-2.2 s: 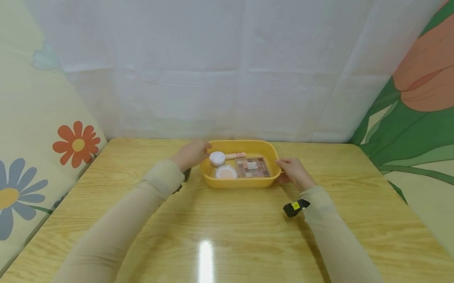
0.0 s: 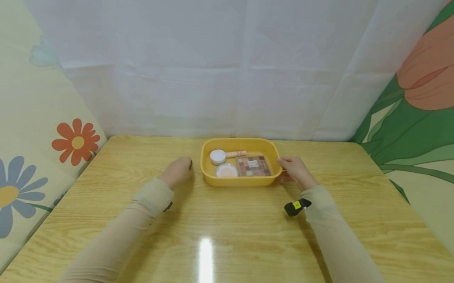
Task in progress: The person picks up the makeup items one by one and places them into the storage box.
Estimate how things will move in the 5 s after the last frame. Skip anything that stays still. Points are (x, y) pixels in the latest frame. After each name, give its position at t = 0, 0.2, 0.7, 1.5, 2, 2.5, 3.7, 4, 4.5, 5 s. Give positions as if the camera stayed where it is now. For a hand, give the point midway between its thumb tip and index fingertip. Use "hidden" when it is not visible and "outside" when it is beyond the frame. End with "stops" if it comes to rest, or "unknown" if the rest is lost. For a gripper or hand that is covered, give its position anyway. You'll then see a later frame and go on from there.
black lipstick tube: (190, 165) (190, 165) (191, 164) (192, 164) (191, 162) (190, 157) (202, 149) (206, 149) (213, 150) (216, 152)
left hand: (190, 171) (189, 170) (189, 171) (187, 171) (188, 172) (187, 167) (199, 158) (203, 158) (207, 160) (212, 160)

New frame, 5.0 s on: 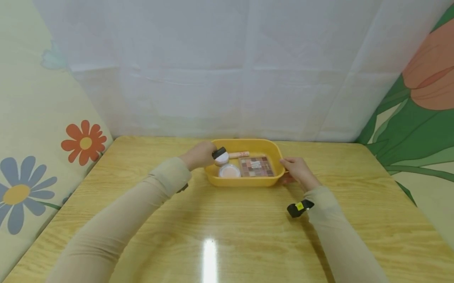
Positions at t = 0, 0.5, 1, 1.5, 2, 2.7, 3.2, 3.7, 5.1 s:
black lipstick tube: (219, 153) (224, 152) (230, 152) (234, 151) (237, 151) (243, 153) (247, 152) (250, 153) (256, 152)
left hand: (215, 161) (224, 160) (227, 160) (229, 158) (230, 158) (239, 158) (244, 158) (246, 156) (253, 156)

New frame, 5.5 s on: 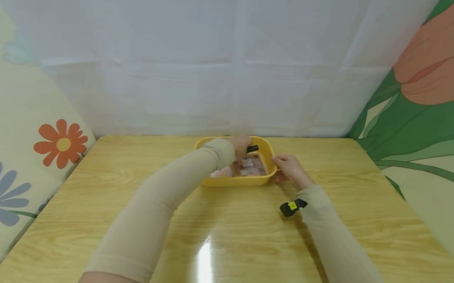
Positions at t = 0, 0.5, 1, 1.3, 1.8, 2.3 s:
left hand: (247, 154) (256, 152) (254, 151) (254, 149) (253, 149) (256, 152)

